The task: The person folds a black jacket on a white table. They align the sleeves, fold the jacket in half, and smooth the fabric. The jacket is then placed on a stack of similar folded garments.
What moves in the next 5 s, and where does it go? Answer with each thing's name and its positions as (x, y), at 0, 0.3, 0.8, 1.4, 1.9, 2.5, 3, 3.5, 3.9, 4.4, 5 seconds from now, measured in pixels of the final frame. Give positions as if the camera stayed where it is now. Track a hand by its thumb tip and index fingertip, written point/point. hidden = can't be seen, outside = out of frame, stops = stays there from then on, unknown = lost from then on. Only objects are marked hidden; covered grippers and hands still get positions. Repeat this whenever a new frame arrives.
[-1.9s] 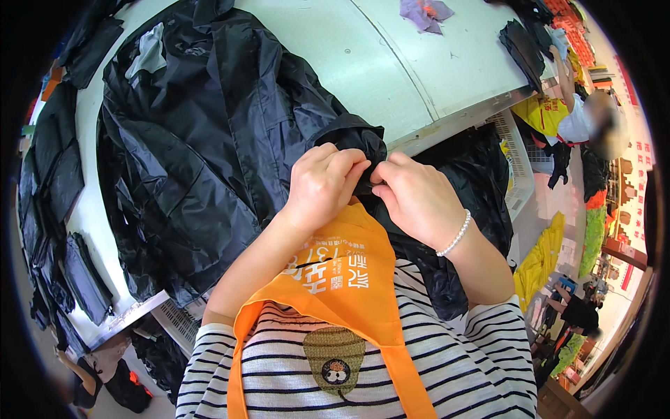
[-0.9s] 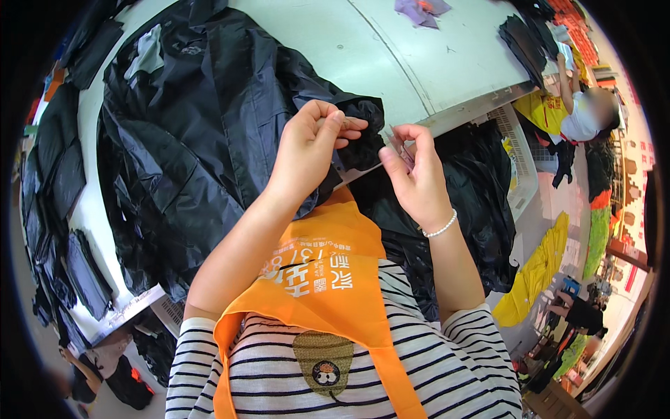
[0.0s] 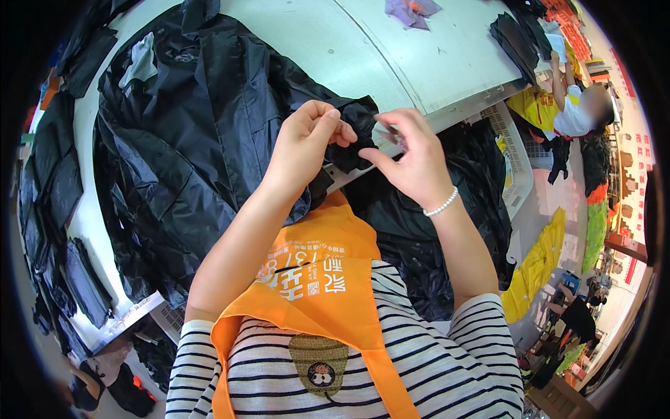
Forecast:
black jacket: (207, 141) (205, 144) (203, 137) (196, 141) (198, 138) (195, 140) (194, 139) (193, 138) (190, 140) (206, 141) (206, 158)
pink-handled thread snips: (390, 134) (375, 133) (377, 125) (355, 124) (355, 123) (356, 126) (364, 129) (355, 130) (349, 131) (394, 138) hidden
left hand: (334, 108)/(342, 119) (298, 114)/(307, 122) (250, 154)/(256, 160) (300, 144)/(300, 130) (301, 141)/(300, 136) (301, 139)/(304, 132) (306, 118)/(308, 116) (316, 117)/(315, 113) (311, 116)/(310, 111) (232, 309)/(232, 309) (222, 233)/(193, 214)
right hand: (368, 148)/(383, 126) (350, 135)/(358, 131) (344, 131)/(347, 132) (323, 122)/(327, 129) (325, 120)/(326, 129) (324, 125)/(325, 131) (340, 133)/(333, 136) (346, 137)/(352, 126) (338, 138)/(345, 126) (374, 147)/(374, 124) (405, 105)/(400, 97)

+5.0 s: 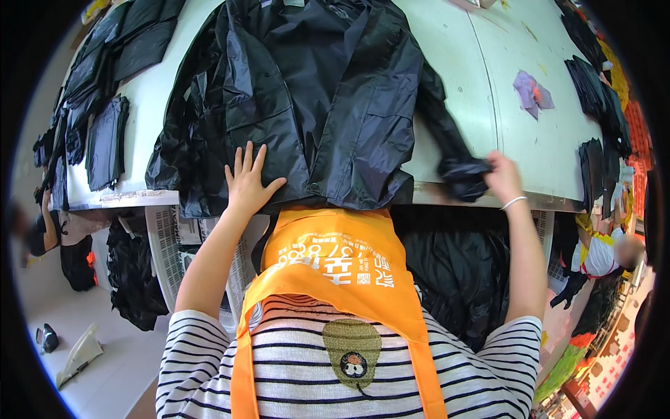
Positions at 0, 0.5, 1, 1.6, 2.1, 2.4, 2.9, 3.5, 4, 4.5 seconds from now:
black jacket: (304, 105) (324, 81) (348, 65) (373, 60) (334, 81) (326, 78) (337, 83) (354, 76) (359, 78) (337, 83)
left hand: (279, 178)/(264, 145) (244, 206)/(229, 189) (300, 149)/(301, 125) (465, 150)/(451, 125) (434, 137)/(438, 132) (471, 138)/(461, 172) (447, 74)/(444, 92) (444, 79)/(446, 91) (442, 85)/(452, 99) (439, 82)/(457, 98)
right hand: (491, 171)/(492, 163) (533, 101)/(529, 96) (510, 124)/(514, 121) (471, 173)/(481, 153) (460, 157)/(465, 152) (521, 168)/(525, 170) (511, 200)/(526, 200) (528, 191)/(511, 182) (531, 191)/(512, 177) (554, 213)/(534, 198)

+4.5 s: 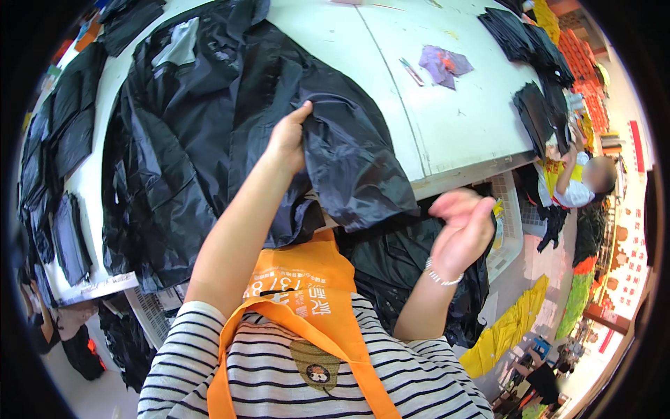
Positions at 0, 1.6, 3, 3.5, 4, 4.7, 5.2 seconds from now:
black jacket: (220, 141) (144, 197) (184, 201) stops
left hand: (313, 101)/(339, 108) (88, 263)/(92, 260) (215, 252)/(221, 257) (217, 254)/(223, 259) (199, 263)/(209, 264) (210, 273)/(209, 270) (225, 293)/(226, 293)
right hand: (469, 197)/(443, 185) (375, 102)/(373, 82) (216, 271)/(221, 266) (227, 270)/(229, 272) (220, 273)/(220, 274) (215, 271)/(216, 272) (216, 262)/(213, 257)

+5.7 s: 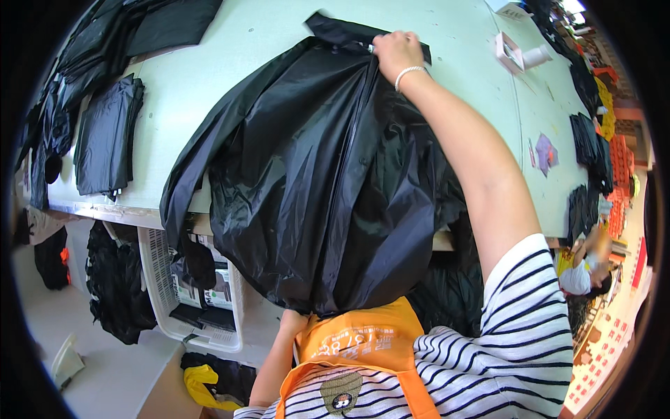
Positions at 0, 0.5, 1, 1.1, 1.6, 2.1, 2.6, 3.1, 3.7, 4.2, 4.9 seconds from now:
black jacket: (330, 178) (336, 149) (347, 142) (343, 139) (332, 129) (396, 145) (403, 134) (415, 119) (413, 100) (412, 106) (349, 152)
pink-handled thread snips: (532, 154) (532, 154) (532, 154) (532, 154) (532, 154) (532, 154) (529, 153) (467, 80) (428, 49) (449, 60) (529, 157)
left hand: (311, 312)/(306, 303) (310, 246)/(302, 250) (346, 84)/(324, 84) (344, 83)/(328, 85) (348, 76)/(342, 85) (411, 69)/(398, 53) (396, 54)/(394, 50) (392, 44)/(393, 52) (389, 34)/(396, 46) (387, 37)/(394, 47) (332, 161)/(304, 165)
right hand: (378, 52)/(380, 50) (386, 86)/(399, 82) (358, 83)/(360, 83) (356, 85)/(358, 85) (349, 80)/(355, 79) (349, 83)/(351, 82) (525, 156)/(529, 158) (460, 90)/(458, 85) (414, 60)/(417, 55) (441, 68)/(442, 65) (416, 143)/(415, 145)

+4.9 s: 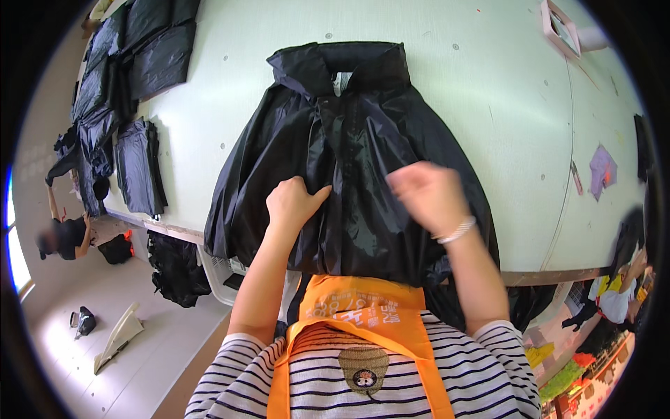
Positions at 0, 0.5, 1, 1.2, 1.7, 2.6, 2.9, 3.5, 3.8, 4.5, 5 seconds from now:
black jacket: (345, 178) (341, 185) (339, 194) (333, 201) (328, 206) (342, 180) (350, 149) (353, 153) (349, 155) (327, 166) (335, 164)
left hand: (324, 192)/(299, 196) (325, 212)/(315, 228) (327, 221)/(317, 228) (324, 228)/(313, 237) (320, 232)/(318, 227) (261, 218)/(243, 193) (265, 106)/(250, 82) (349, 174)/(325, 173) (348, 176)/(328, 173) (346, 184)/(347, 190) (319, 213)/(301, 185)
right hand: (407, 181)/(412, 178) (328, 236)/(338, 238) (337, 229)/(343, 228) (331, 236)/(334, 233) (323, 242)/(328, 241) (425, 218)/(466, 197) (450, 92)/(484, 70) (374, 178)/(384, 177) (346, 196)/(355, 186) (339, 198)/(347, 194) (343, 178)/(356, 181)

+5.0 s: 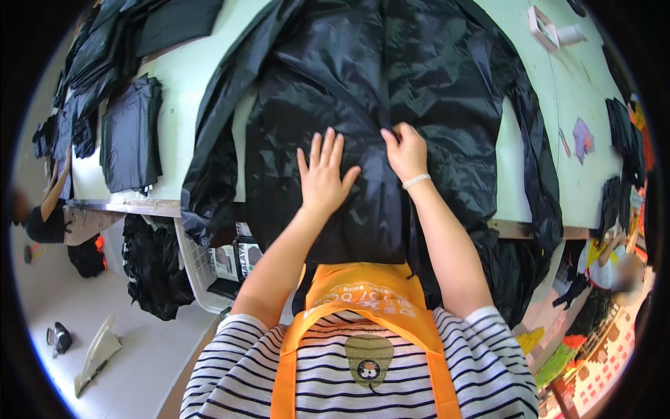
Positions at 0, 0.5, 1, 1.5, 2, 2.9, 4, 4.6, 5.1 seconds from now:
black jacket: (377, 115) (380, 118) (381, 124) (380, 126) (389, 126) (445, 133) (444, 108) (372, 348) (361, 383)
left hand: (357, 166)/(340, 135) (381, 228)/(380, 242) (373, 236)/(384, 252) (376, 236)/(381, 237) (382, 230)/(387, 229) (447, 197)/(429, 185) (486, 118)/(473, 104) outside outside/(216, 418)
right hand: (383, 129)/(394, 133) (397, 208)/(414, 188) (416, 237)/(420, 230) (399, 243)/(399, 231) (395, 247)/(395, 233) (502, 240)/(502, 238) (487, 187)/(473, 157) (418, 184)/(418, 149) (499, 268)/(500, 250)

